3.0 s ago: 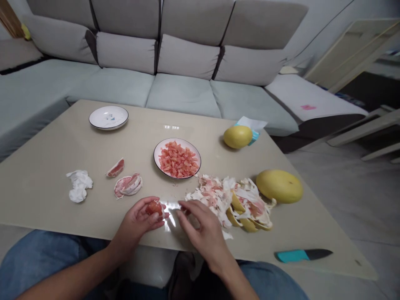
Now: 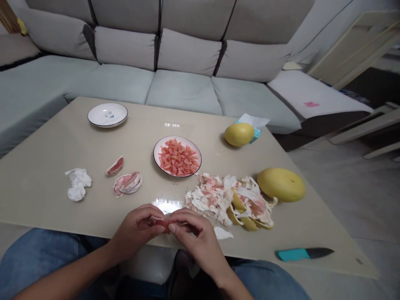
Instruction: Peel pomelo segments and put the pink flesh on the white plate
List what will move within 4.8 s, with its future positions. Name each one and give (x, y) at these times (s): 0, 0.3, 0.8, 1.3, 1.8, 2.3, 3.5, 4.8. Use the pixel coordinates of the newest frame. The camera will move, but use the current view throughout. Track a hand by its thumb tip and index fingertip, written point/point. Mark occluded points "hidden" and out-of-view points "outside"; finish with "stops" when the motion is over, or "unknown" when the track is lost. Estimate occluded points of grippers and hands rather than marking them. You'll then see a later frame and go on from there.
pink pomelo segment: (162, 224) (162, 221) (161, 217) (161, 218) (159, 219) (155, 211) (154, 213) (151, 205)
left hand: (165, 227)/(167, 224) (162, 222)/(164, 220) (158, 217)/(158, 212) (159, 218)/(160, 214) (158, 213)/(159, 217) (154, 206)/(158, 206) (155, 205)/(160, 207) (155, 210)/(155, 196)
right hand: (169, 224)/(165, 223) (175, 218)/(171, 215) (181, 212)/(173, 210) (174, 224)/(167, 219) (171, 219)/(170, 222) (175, 216)/(170, 216) (164, 218)/(161, 208) (188, 164)/(183, 159)

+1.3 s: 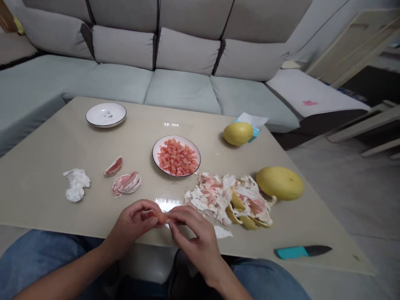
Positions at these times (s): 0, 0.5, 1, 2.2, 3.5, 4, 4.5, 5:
pink pomelo segment: (160, 218) (158, 219) (154, 211) (153, 213) (150, 205) (162, 227) (165, 232) (159, 225)
left hand: (158, 218)/(159, 214) (157, 213)/(158, 217) (153, 206)/(157, 206) (154, 205)/(159, 207) (154, 210)/(154, 196) (159, 228)/(165, 230) (161, 232)/(170, 234) (163, 226)/(157, 220)
right hand: (173, 224)/(166, 219) (170, 219)/(169, 222) (174, 215)/(169, 216) (163, 218)/(160, 208) (186, 164)/(181, 158) (170, 225)/(165, 222) (173, 231)/(169, 236) (171, 233)/(168, 238)

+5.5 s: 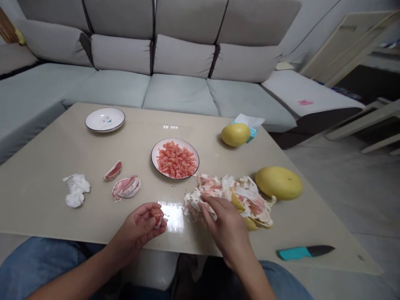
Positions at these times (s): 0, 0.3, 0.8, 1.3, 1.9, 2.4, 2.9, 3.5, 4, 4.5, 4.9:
pink pomelo segment: (156, 216) (155, 218) (156, 217) (160, 223) (161, 226) (160, 229) (159, 224) (159, 223) (156, 223) (149, 222) (149, 224)
left hand: (158, 217)/(160, 207) (162, 224)/(157, 204) (161, 223)/(159, 212) (164, 234)/(160, 219) (165, 232)/(163, 225) (164, 231)/(161, 226) (159, 221)/(157, 217) (159, 223)/(156, 219) (157, 222)/(156, 216) (162, 224)/(158, 224) (160, 227)/(161, 231)
right hand: (203, 204)/(199, 202) (217, 199)/(217, 201) (207, 203)/(203, 206) (165, 228)/(164, 219) (164, 228)/(163, 229) (166, 226)/(166, 228) (174, 218)/(169, 214) (167, 229)/(168, 220) (168, 229)/(169, 215) (167, 229)/(164, 220) (166, 230)/(160, 222)

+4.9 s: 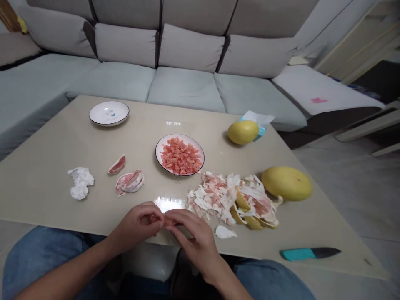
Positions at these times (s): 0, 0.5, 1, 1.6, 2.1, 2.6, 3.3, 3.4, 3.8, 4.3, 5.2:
pink pomelo segment: (153, 219) (152, 220) (150, 218) (151, 220) (149, 223) (156, 225) (151, 225) (150, 223) (151, 223) (150, 214) (155, 230)
left hand: (165, 223)/(165, 226) (164, 225)/(163, 229) (165, 216)/(166, 220) (167, 224)/(166, 220) (168, 226)/(168, 221) (164, 225)/(170, 223) (164, 222)/(167, 220) (163, 221)/(165, 218) (165, 223)/(166, 220) (167, 214)/(163, 216) (170, 218)/(168, 225)
right hand: (171, 225)/(165, 218) (168, 227)/(165, 219) (175, 223)/(174, 210) (170, 228)/(168, 210) (172, 227)/(167, 217) (181, 219)/(176, 220) (190, 214)/(185, 215) (188, 215)/(185, 217) (181, 221)/(175, 219) (206, 206)/(206, 216) (173, 221)/(169, 216)

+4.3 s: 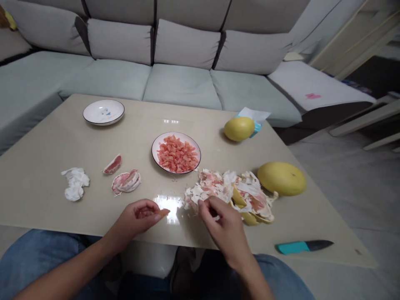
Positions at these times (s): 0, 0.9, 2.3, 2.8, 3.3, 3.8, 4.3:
pink pomelo segment: (146, 213) (151, 229) (151, 211) hidden hidden hidden (156, 205)
left hand: (163, 214)/(159, 215) (165, 217)/(164, 224) (161, 200)/(163, 200) (177, 168)/(178, 163) (178, 209)/(180, 194) (172, 206)/(176, 201) (159, 200)/(161, 196)
right hand: (202, 204)/(202, 214) (169, 220)/(165, 215) (179, 201)/(175, 200) (186, 169)/(183, 157) (182, 205)/(177, 199) (181, 206)/(177, 204) (196, 157)/(193, 156)

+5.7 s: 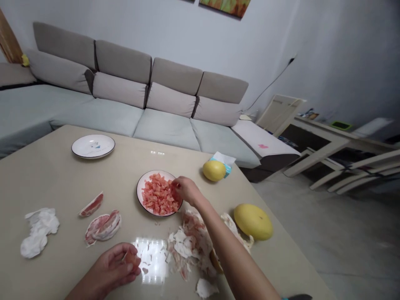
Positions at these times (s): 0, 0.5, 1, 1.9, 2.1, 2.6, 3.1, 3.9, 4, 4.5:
pink pomelo segment: (131, 260) (136, 263) (139, 278) (141, 284) (142, 285) (143, 282) (142, 286) (141, 285) (141, 285) (141, 280)
left hand: (137, 261)/(136, 256) (139, 266)/(138, 259) (144, 288)/(141, 271) (143, 293)/(142, 279) (144, 293)/(145, 282) (145, 294)/(144, 276) (145, 299)/(142, 288) (144, 297)/(144, 289) (144, 297)/(144, 288) (143, 290)/(141, 277)
right hand: (176, 188)/(170, 187) (174, 230)/(167, 229) (145, 286)/(143, 277) (154, 284)/(147, 283) (155, 287)/(148, 291) (154, 286)/(152, 270) (144, 298)/(142, 288) (144, 294)/(144, 289) (145, 292)/(144, 289) (142, 296)/(146, 273)

